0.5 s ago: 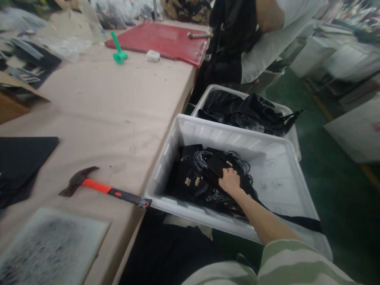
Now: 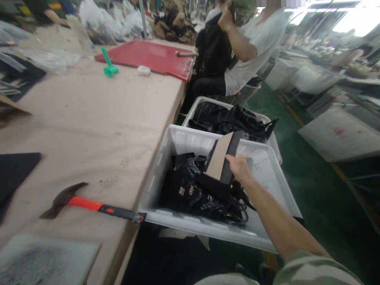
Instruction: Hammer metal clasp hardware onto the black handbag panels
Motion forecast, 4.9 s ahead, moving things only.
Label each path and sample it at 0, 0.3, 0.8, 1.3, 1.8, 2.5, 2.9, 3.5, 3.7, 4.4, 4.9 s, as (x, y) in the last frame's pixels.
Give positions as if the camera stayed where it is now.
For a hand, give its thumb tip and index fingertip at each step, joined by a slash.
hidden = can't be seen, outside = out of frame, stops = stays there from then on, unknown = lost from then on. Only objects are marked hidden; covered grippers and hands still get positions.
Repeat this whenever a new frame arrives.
black handbag panel with wrapped handle: (222, 158) (171, 200) hidden outside outside outside outside outside outside outside outside

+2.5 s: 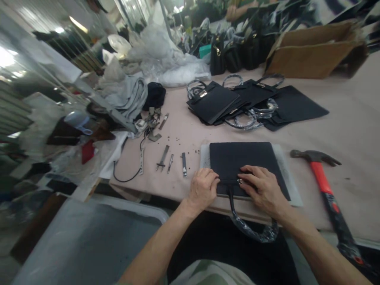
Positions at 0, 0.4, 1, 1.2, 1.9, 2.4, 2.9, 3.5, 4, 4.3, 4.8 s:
black handbag panel with wrapped handle: (245, 168) (244, 167) (244, 167) (241, 168) (243, 168) (245, 167) (245, 167) (246, 180) (244, 177) (245, 177) (247, 181)
two-pronged metal punch: (163, 158) (164, 156) (167, 157) (170, 159) (196, 171) (200, 174) (200, 174) (203, 177) (201, 173) stops
left hand: (215, 177)/(217, 178) (161, 159)/(160, 160) (170, 160)/(167, 163) (177, 161)/(176, 161) (210, 175)/(209, 173) (215, 177)/(214, 175) (216, 179)/(214, 178) (218, 184)/(218, 181) (217, 181)/(217, 179) (221, 187)/(220, 184) (216, 182)/(215, 180)
right hand: (242, 181)/(238, 177) (241, 181)/(238, 176) (241, 181)/(237, 177) (241, 182)/(237, 177) (242, 184)/(238, 176) (266, 180)/(264, 173) (262, 213)/(257, 209) (231, 204)/(228, 207) (233, 208)/(234, 210) (232, 206)/(232, 206) (229, 205)/(225, 211)

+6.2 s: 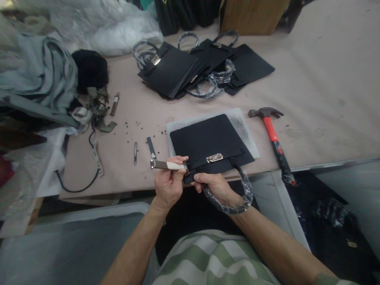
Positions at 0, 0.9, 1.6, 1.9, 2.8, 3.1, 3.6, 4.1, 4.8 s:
claw hammer with red and black handle: (274, 139) (274, 139) (274, 139) (274, 139) (277, 140) (287, 134) hidden (238, 160) (281, 132)
black handbag panel with wrapped handle: (210, 147) (209, 142) (210, 134) (210, 135) (208, 139) stops
two-pronged metal punch: (172, 165) (171, 184) (173, 155) (179, 148) (189, 149) (187, 150) (189, 148) (191, 150) (187, 154)
left hand: (183, 168)/(183, 165) (181, 176)/(181, 172) (183, 157)/(183, 153) (185, 153)/(187, 151) (190, 157)/(194, 153) stops
right hand: (195, 176)/(197, 185) (194, 177)/(197, 187) (192, 167)/(194, 172) (196, 165)/(193, 172) (271, 147)/(275, 147) (278, 129)/(278, 141) (330, 143)/(314, 161) (268, 171)/(281, 182) (265, 145)/(265, 140)

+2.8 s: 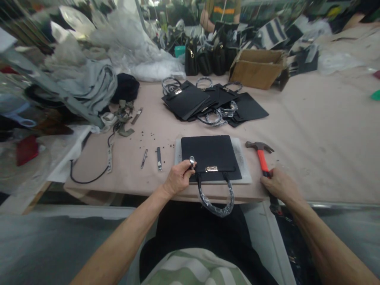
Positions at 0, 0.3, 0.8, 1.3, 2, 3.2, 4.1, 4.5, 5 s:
claw hammer with red and black handle: (265, 170) (268, 164) (342, 115) (229, 172) (269, 164) (271, 171) stops
black handbag panel with wrapped handle: (210, 158) (210, 158) (210, 158) (210, 158) (210, 158) (207, 163) (198, 165) (198, 166) (194, 169)
two-pronged metal punch: (192, 163) (191, 164) (192, 163) (194, 164) (189, 167) (211, 155) (203, 156) stops
left hand: (192, 171)/(196, 168) (191, 170)/(195, 167) (191, 171)/(196, 167) (191, 171)/(195, 169) (192, 171)/(195, 169) (220, 162)/(220, 163) (212, 162)/(212, 162) stops
right hand: (261, 176)/(265, 176) (263, 159)/(263, 169) (274, 163)/(273, 176) (248, 181)/(258, 193) (255, 173)/(256, 168) (228, 176)/(224, 182) (220, 179)/(217, 185) (219, 185)/(218, 192) (218, 185)/(216, 193)

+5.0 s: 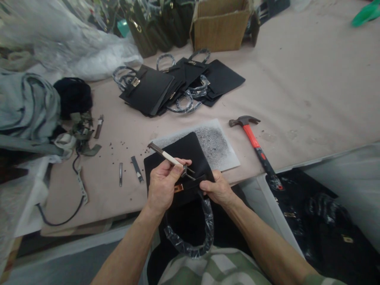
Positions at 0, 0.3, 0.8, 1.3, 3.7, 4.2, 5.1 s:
claw hammer with red and black handle: (256, 146) (256, 146) (256, 146) (256, 146) hidden (313, 161) (258, 144)
black handbag panel with wrapped handle: (178, 168) (176, 168) (174, 170) (174, 174) (161, 168) stops
two-pronged metal punch: (169, 158) (172, 160) (174, 162) (174, 166) hidden (193, 160) (193, 162)
left hand: (183, 163)/(186, 163) (186, 166)/(187, 164) (187, 167)/(189, 165) (186, 171)/(189, 168) unknown
right hand: (200, 184)/(203, 190) (199, 184)/(203, 190) (199, 196)/(197, 189) (196, 195)/(199, 201) unknown

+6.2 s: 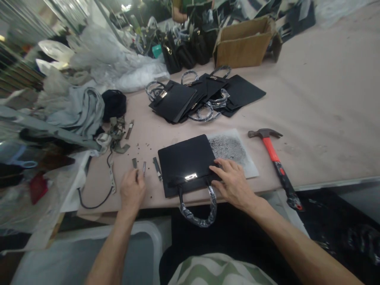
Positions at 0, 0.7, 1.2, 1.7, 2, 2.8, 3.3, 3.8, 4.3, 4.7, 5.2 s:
black handbag panel with wrapped handle: (187, 164) (184, 166) (183, 167) (198, 164) (199, 162) (195, 161) (195, 163) (195, 162) (195, 160) (196, 158) (198, 157)
flat dark metal punch: (157, 169) (157, 169) (157, 169) (157, 169) (157, 169) (163, 163) (158, 163) (169, 167) (171, 169) (185, 173) (189, 172)
left hand: (144, 174)/(144, 172) (166, 192)/(177, 191) (169, 195)/(179, 189) (182, 179)/(180, 170) (182, 179)/(180, 169) (161, 159)/(157, 168) (161, 165)/(161, 168) (177, 167)/(171, 166) (181, 172)/(176, 165) (192, 174)/(192, 171) (195, 173)/(196, 171)
right hand: (215, 180)/(209, 169) (214, 174)/(206, 178) (215, 177)/(207, 181) (218, 182)/(215, 174) (212, 183)/(209, 168) stops

